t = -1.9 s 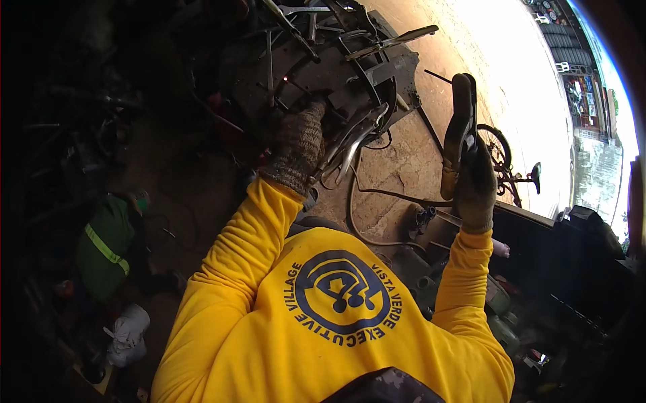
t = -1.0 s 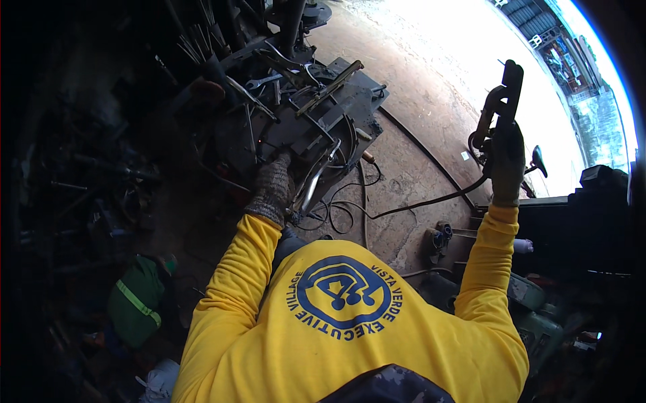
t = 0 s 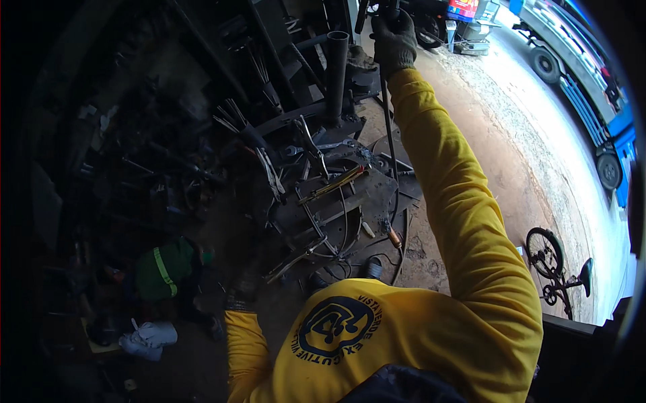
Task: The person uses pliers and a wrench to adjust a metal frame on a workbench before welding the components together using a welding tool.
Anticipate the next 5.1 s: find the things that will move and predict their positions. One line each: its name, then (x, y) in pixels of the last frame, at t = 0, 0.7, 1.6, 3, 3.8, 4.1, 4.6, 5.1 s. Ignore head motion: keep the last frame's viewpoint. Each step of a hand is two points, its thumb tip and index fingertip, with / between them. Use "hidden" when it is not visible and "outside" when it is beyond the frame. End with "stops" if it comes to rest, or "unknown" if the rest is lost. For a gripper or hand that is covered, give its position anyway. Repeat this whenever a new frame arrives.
silver locking pliers: (296, 259) (296, 259) (296, 259) (294, 258) (313, 251) (318, 251) (309, 253) (312, 256)
left hand: (261, 255)/(263, 249) (292, 270)/(284, 257) (284, 268)/(278, 256) (275, 252)/(287, 251) (291, 264)/(299, 249) (291, 267)/(299, 253) (279, 271)/(289, 257) (290, 258)/(300, 257)
right hand: (375, 15)/(388, 9) (353, 47)/(355, 35) (340, 187)/(336, 171) (295, 264)/(296, 270) (281, 269)/(290, 261) (290, 273)/(292, 269) (278, 276)/(288, 266) (297, 296)/(293, 282)

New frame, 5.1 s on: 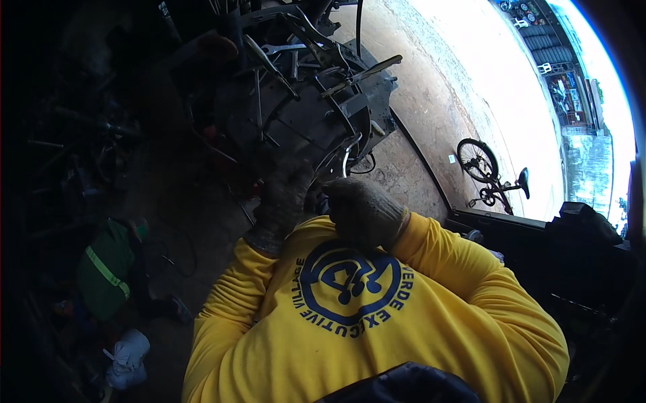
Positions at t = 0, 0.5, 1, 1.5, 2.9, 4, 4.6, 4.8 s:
silver locking pliers: (338, 161) (324, 167) (217, 116) (260, 97) stops
brass-tinted locking pliers: (361, 76) (361, 76) (361, 76) (361, 76) (354, 83) (362, 90) (290, 132) (243, 118)
left hand: (311, 170)/(316, 168) (306, 180)/(308, 170) (199, 138)/(200, 132) (242, 80)/(247, 81) (270, 102)/(254, 73) (246, 135)/(237, 116) (317, 168)/(309, 144) (262, 150)/(255, 144)
right hand: (332, 216)/(320, 201) (390, 167)/(377, 173) (394, 150)/(387, 145) (382, 117)/(388, 97) (364, 86)/(363, 65) (362, 76)/(371, 66) (350, 141)/(345, 135) (311, 152)/(308, 129)

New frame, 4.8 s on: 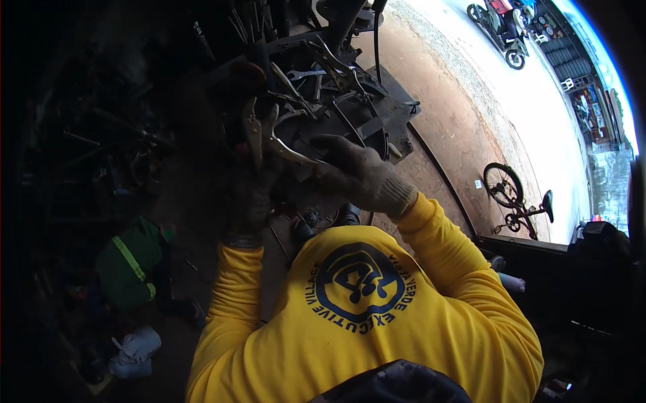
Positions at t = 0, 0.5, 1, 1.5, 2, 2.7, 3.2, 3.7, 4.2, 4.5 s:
brass-tinted locking pliers: (264, 136) (257, 116) (277, 109) hidden hidden hidden (290, 111) stops
silver locking pliers with long screw: (291, 88) (291, 88) (291, 88) (292, 95) (299, 88) (301, 93) (292, 95) (292, 95) (276, 104) (265, 93)
dark steel locking pliers: (336, 66) (336, 66) (336, 66) (336, 66) (336, 66) (336, 66) (325, 64) (319, 71) (343, 65) (395, 65)
left hand: (282, 166)/(277, 161) (238, 125)/(239, 111) (280, 112)/(276, 100) (288, 68)/(272, 68) (289, 54)/(277, 52) (294, 101)/(296, 82) (279, 181)/(268, 174) (260, 129)/(253, 114) (265, 117)/(261, 112) (262, 116)/(268, 106)
right hand: (323, 168)/(323, 148) (373, 204)/(371, 187) (376, 206)/(375, 192) (367, 206)/(367, 192) (370, 208)/(370, 196) (380, 200)/(378, 189) (319, 43)/(321, 45) (290, 50)/(294, 52) (317, 24)/(320, 22) (387, 37)/(392, 37)

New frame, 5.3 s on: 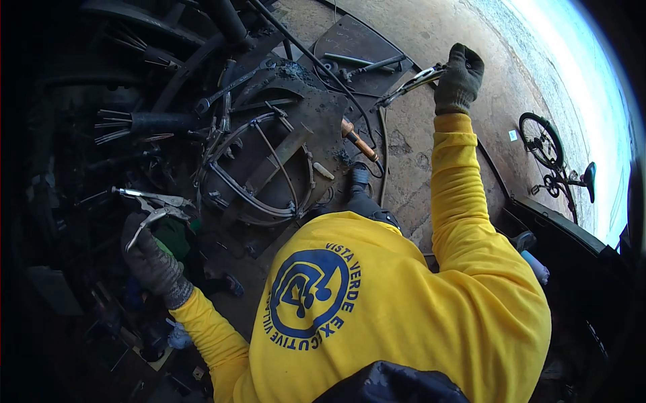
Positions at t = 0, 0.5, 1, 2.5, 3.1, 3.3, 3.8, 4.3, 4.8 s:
brass-tinted locking pliers: (210, 146) (210, 146) (210, 146) (210, 150) (167, 110) (223, 87) (389, 78) (343, 64) hidden
silver locking pliers with long screw: (156, 207) (184, 241) (208, 248) (356, 52) stops
dark steel locking pliers: (412, 85) (364, 54) (334, 54) stops
left hand: (142, 227)/(136, 216) (170, 261)/(162, 252) (195, 265)/(187, 257) (205, 174)/(200, 157) (169, 145)/(163, 135) (226, 129)/(218, 114) (252, 217)/(242, 199) (239, 272)/(231, 263) (279, 282)/(273, 276)
right hand: (455, 44)/(458, 48) (392, 23)/(396, 29) (379, 56)/(383, 58) (382, 78)/(380, 79) (373, 99)/(373, 87) (329, 101)/(324, 75) (396, 71)/(389, 83) (349, 69)/(352, 66) (245, 60)/(240, 50)

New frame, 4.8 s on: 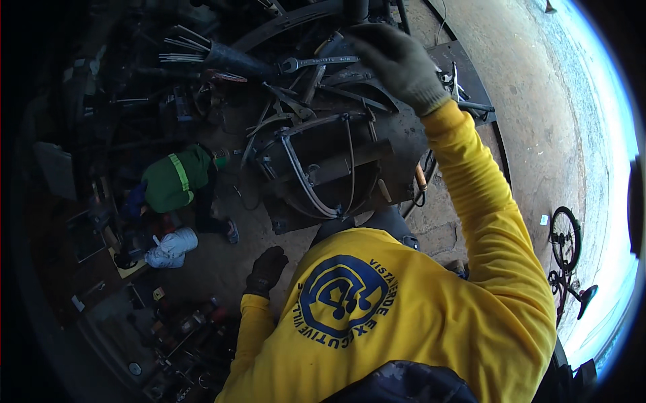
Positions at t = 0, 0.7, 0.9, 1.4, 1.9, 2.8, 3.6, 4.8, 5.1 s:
silver locking pliers: (288, 103) (278, 116) (273, 102) (424, 42) (459, 103) (439, 84) hidden hidden hidden
steel combination wrench: (321, 61) (321, 61) (321, 61) (321, 61) (321, 61) (321, 61) (321, 61) (307, 34) (334, 70)
left hand: (285, 259)/(281, 250) (304, 279)/(304, 274) (302, 275)/(302, 270) (292, 260)/(293, 255) (284, 257)/(284, 252) (302, 252)/(302, 245) (300, 259)/(301, 257) (327, 253)/(319, 244) (324, 215)/(283, 206)
right hand: (361, 47)/(357, 32) (287, 102)/(288, 90) (276, 102)/(280, 90) (435, 43)/(432, 28) (455, 110)/(458, 108) (452, 106)/(454, 102) (406, 94)/(415, 81) (340, 43)/(334, 34) (362, 61)/(354, 58)

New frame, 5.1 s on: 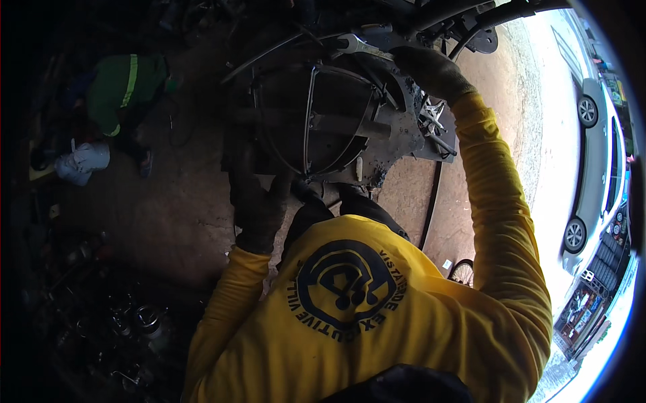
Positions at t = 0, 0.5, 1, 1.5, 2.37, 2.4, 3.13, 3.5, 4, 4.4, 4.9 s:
steel combination wrench: (373, 51) (333, 93) (319, 99) (322, 99) (340, 96) (340, 96) (341, 86) (335, 87) (280, 85) (345, 64) (345, 87)
left hand: (290, 170)/(250, 143) (315, 132)/(260, 110) (314, 129)/(307, 104) (297, 122)/(281, 106) (300, 124)/(301, 104) (300, 124)/(297, 103) (279, 111)/(258, 106) (285, 121)/(257, 112) (278, 107)/(264, 104) (283, 110)/(259, 104) (276, 107)/(258, 105)
right hand: (399, 61)/(391, 54) (358, 78)/(345, 71) (342, 79)/(335, 75) (334, 79)/(332, 74) (366, 81)/(351, 75) (368, 81)/(354, 74) (354, 42)/(352, 46) (347, 52)/(334, 46) (268, 45)/(262, 44) (360, 23)/(353, 20) (370, 52)/(362, 49)

